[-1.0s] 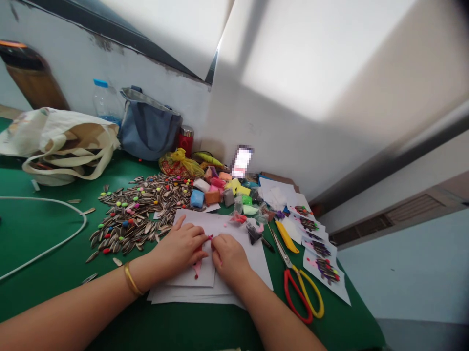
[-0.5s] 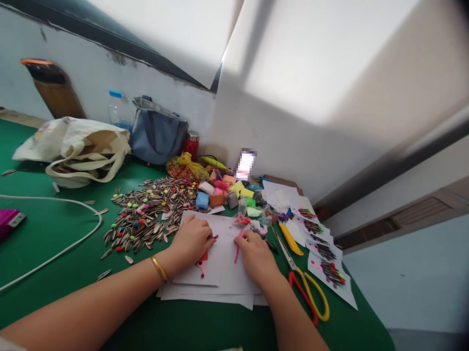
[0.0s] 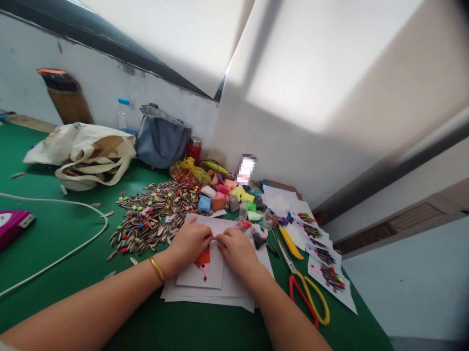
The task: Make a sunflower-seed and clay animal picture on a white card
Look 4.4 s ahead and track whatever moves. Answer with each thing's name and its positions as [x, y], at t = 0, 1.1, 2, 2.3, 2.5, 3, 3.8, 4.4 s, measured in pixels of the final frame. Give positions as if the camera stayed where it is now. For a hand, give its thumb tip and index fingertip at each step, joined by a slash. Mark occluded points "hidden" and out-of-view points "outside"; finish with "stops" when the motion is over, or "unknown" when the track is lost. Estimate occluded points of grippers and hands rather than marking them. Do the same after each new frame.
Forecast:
small brown clay piece: [214, 238] [216, 238] [224, 240] [223, 242] [220, 242] [219, 243] [223, 240] [223, 245]

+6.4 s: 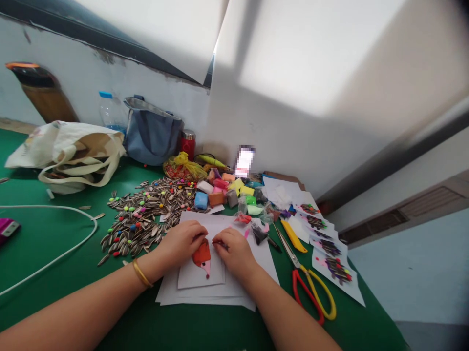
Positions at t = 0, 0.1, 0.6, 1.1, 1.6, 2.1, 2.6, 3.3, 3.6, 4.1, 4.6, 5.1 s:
right hand: [217, 244]/[212, 244] [215, 243]/[210, 244] [212, 244]/[208, 244] [218, 245]/[210, 242] [220, 251]/[209, 246] stops

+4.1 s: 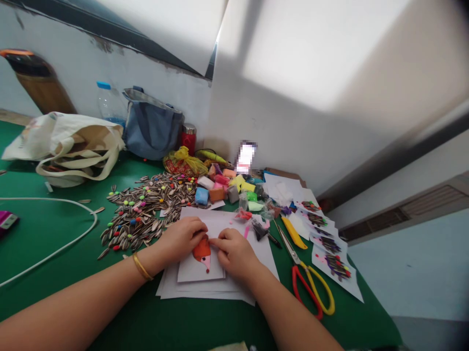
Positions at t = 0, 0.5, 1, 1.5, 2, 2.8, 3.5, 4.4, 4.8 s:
left hand: [204, 233]/[207, 235] [204, 233]/[207, 235] [204, 232]/[207, 234] [204, 232]/[207, 234] [213, 233]/[212, 234] [206, 231]/[207, 234] [205, 229]/[206, 233] [206, 229]/[207, 231] [215, 252]/[216, 235]
right hand: [221, 249]/[207, 241] [221, 248]/[209, 241] [221, 249]/[209, 241] [221, 249]/[208, 241] [214, 244]/[216, 238] [214, 247]/[211, 246] [219, 252]/[209, 247] [228, 246]/[214, 227] [228, 251]/[219, 235]

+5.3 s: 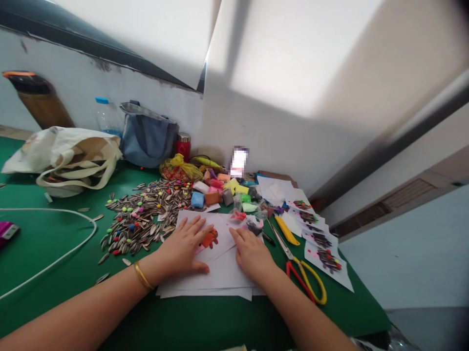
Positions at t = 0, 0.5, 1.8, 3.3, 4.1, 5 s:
left hand: [205, 272]/[212, 227] [207, 270]/[211, 226] [207, 261]/[209, 227] stops
right hand: [241, 249]/[231, 229] [241, 239]/[232, 226] [224, 251]/[211, 245] [228, 245]/[215, 239] [226, 253]/[211, 247] [227, 248]/[214, 240]

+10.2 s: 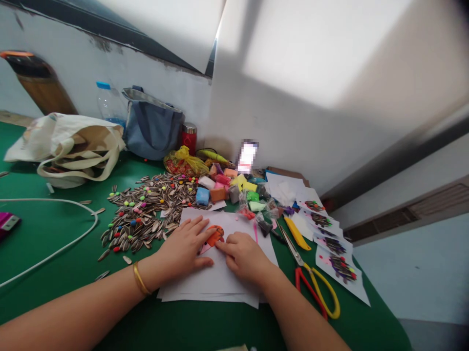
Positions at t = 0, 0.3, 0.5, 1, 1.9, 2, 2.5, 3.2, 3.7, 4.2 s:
handful of sunflower seeds: hidden hidden hidden hidden hidden hidden [180, 188] [162, 201] [172, 213] [182, 228]
left hand: [211, 262]/[217, 230] [211, 263]/[218, 230] [212, 262]/[215, 223] [209, 259]/[210, 227] [179, 204]/[174, 195] [179, 201]/[177, 192] [182, 195]/[184, 193] [169, 188]/[167, 192] [181, 199]/[178, 201] [196, 207]/[193, 217]
right hand: [228, 255]/[215, 244] [231, 249]/[219, 240] [234, 245]/[222, 236] [236, 244]/[227, 241] [240, 240]/[231, 237] [240, 240]/[231, 237] [240, 241]/[231, 237] [239, 240]/[231, 237] [239, 238]/[232, 237] [239, 234]/[232, 230]

